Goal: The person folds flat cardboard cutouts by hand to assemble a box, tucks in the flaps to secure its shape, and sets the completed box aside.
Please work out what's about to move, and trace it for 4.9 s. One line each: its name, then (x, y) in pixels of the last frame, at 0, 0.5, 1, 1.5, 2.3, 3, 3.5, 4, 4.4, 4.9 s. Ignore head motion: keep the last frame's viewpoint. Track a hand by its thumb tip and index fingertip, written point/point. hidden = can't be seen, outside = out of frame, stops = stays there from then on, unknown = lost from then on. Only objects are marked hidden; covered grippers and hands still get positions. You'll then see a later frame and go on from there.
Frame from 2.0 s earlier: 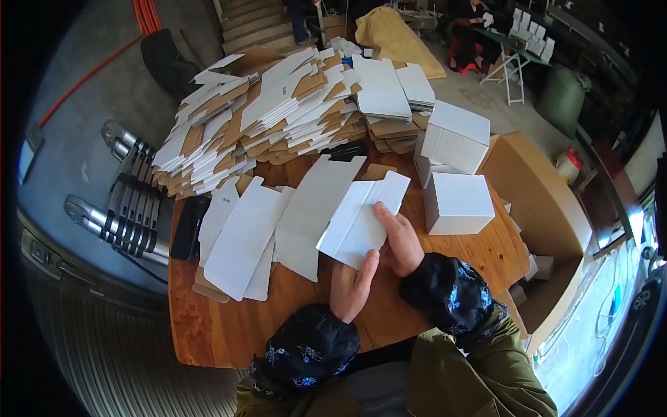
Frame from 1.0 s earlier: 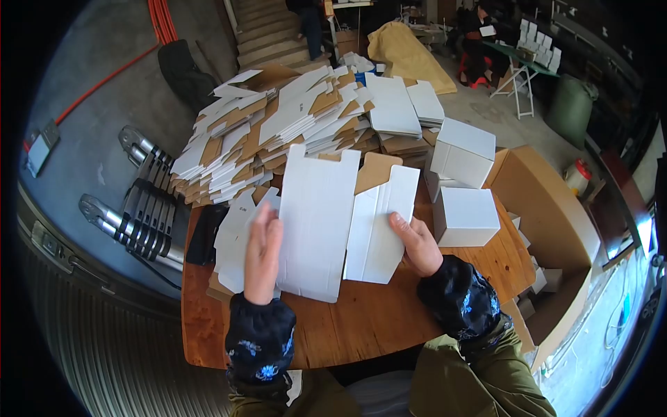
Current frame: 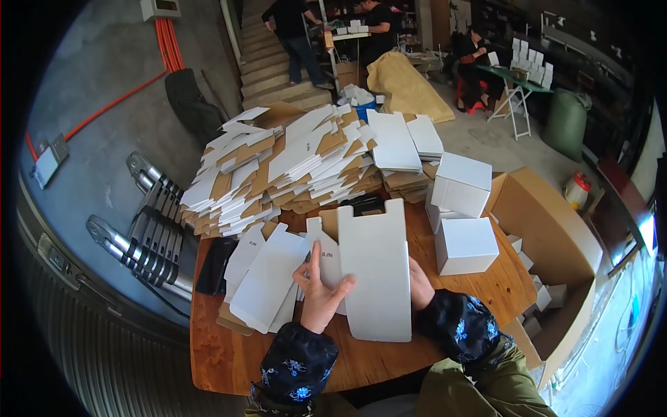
white cardboard box blank: (363, 269) (353, 266) (355, 271) (347, 280) (349, 249) (351, 272) (350, 275) (352, 273) (352, 276) (357, 270)
left hand: (356, 281)/(312, 246) (334, 271)/(285, 248) (322, 267)/(307, 253) (318, 266)/(333, 249) (332, 268)/(289, 245) (300, 263)/(309, 257) (291, 262)/(305, 259) (294, 263)/(310, 257) (312, 269)/(329, 261) (333, 271)/(311, 254)
right hand: (395, 254)/(377, 248) (393, 247)/(381, 248) (401, 241)/(383, 247) (373, 264)/(365, 265) (392, 243)/(376, 245) (396, 243)/(378, 256) (396, 242)/(380, 255) (399, 238)/(382, 247) (391, 247)/(368, 257) (399, 240)/(371, 246)

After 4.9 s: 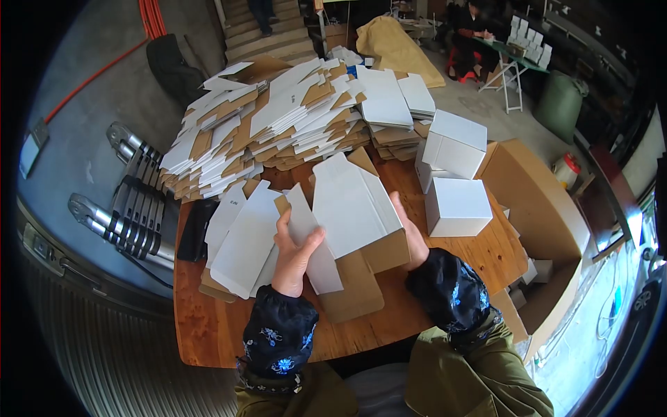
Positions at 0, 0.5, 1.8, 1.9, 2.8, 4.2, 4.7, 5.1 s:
white cardboard box blank: (344, 227) (333, 236) (334, 238) (329, 237) (343, 219) (332, 233) (327, 234) (334, 235)
left hand: (318, 228)/(295, 211) (316, 233)/(292, 216) (302, 226)/(325, 221) (301, 226)/(325, 219) (336, 217)/(292, 188) (291, 224)/(286, 216) (293, 222)/(286, 212) (302, 222)/(294, 205)
right hand: (390, 195)/(359, 202) (378, 204)/(363, 211) (355, 220)/(365, 192) (354, 222)/(359, 192) (365, 193)/(348, 191) (381, 196)/(367, 211) (377, 195)/(364, 203) (365, 206)/(376, 186)

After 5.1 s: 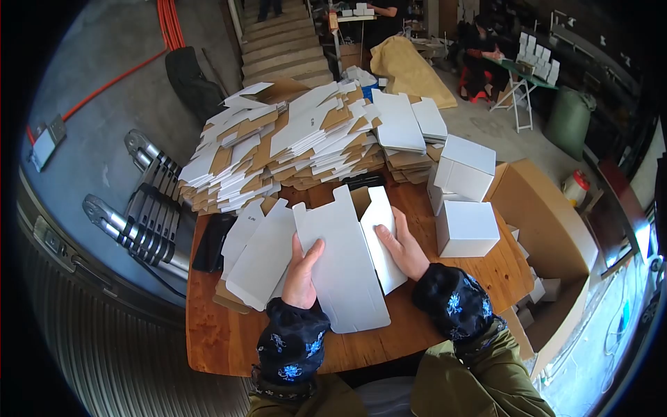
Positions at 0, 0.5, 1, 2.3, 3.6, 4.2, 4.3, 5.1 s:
white cardboard box blank: (349, 253) (355, 265) (359, 263) (355, 250) (354, 261) (349, 293) (353, 294) (356, 276)
left hand: (320, 241)/(312, 224) (331, 242)/(321, 228) (328, 237)/(311, 224) (313, 241)/(320, 237) (347, 252)/(322, 223) (329, 260)/(331, 273) (331, 260)/(336, 271) (328, 248)/(334, 258)
right hand: (379, 227)/(390, 208) (378, 232)/(357, 230) (375, 235)/(366, 236) (394, 219)/(380, 228) (365, 257)/(356, 225) (372, 303)/(358, 268) (362, 308)/(359, 262) (393, 332)/(396, 295)

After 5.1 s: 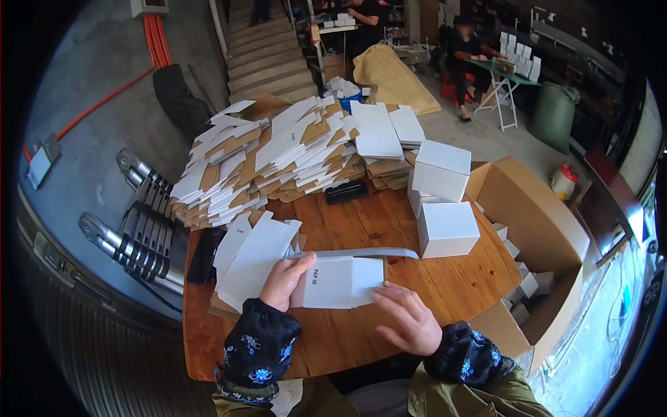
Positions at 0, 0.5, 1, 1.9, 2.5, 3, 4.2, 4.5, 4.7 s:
white cardboard box blank: (339, 279) (341, 282) (337, 277) (336, 264) (324, 272) (334, 274) (329, 258) (328, 254) (331, 252)
left hand: (311, 254)/(319, 264) (312, 255)/(321, 268) (305, 253)/(313, 265) (316, 266)/(285, 239) (292, 237)/(285, 228) (314, 263)/(288, 230) (286, 262)/(253, 237) (289, 263)/(269, 241) (295, 264)/(300, 240)
right hand: (377, 331)/(376, 294) (358, 316)/(351, 301) (327, 310)/(322, 300) (357, 247)/(343, 248) (339, 308)/(325, 295) (353, 265)/(339, 274) (370, 242)/(349, 237) (373, 241)/(352, 239) (376, 239)/(356, 240)

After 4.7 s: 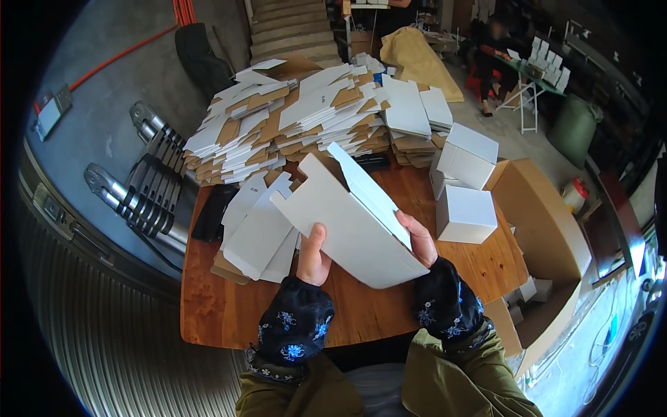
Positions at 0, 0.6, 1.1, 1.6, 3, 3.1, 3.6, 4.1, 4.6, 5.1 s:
white cardboard box blank: (352, 219) (355, 182) (325, 198) (334, 227) (342, 218) (342, 217) (345, 225) (346, 230) (348, 235) (351, 240)
left hand: (316, 227)/(320, 204) (314, 230)/(285, 192) (311, 221)/(286, 194) (308, 249)/(324, 207) (342, 239)/(321, 213) (342, 240)/(323, 211) (331, 248)/(325, 237) (326, 259)/(325, 245) (325, 253)/(311, 246) (332, 244)/(328, 238)
right hand: (400, 212)/(378, 211) (386, 223)/(386, 204) (346, 264)/(327, 247) (359, 248)/(364, 174) (377, 239)/(360, 200) (375, 240)/(356, 208) (378, 253)/(362, 230) (381, 265)/(362, 234) (374, 262)/(384, 229) (370, 250)/(378, 228)

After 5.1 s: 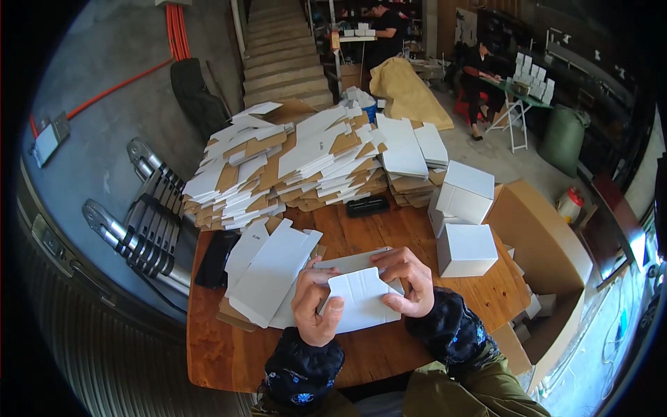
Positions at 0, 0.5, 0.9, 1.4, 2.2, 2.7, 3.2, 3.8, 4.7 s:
white cardboard box blank: (360, 292) (358, 293) (359, 290) (357, 287) (358, 286) (297, 257) (323, 254) (381, 279) (362, 274)
left hand: (343, 298)/(337, 291) (337, 285)/(338, 271) (339, 288)/(338, 280) (349, 291)/(343, 279) (335, 278)/(333, 281) (238, 266)/(257, 244) (271, 264)/(290, 243) (371, 298)/(345, 249) (361, 297)/(348, 273)
right hand: (379, 300)/(385, 279) (380, 296)/(369, 272) (379, 298)/(370, 271) (385, 303)/(370, 269) (385, 299)/(362, 257) (372, 271)/(365, 245) (371, 278)/(369, 261) (413, 233)/(394, 226) (397, 268)/(373, 269)

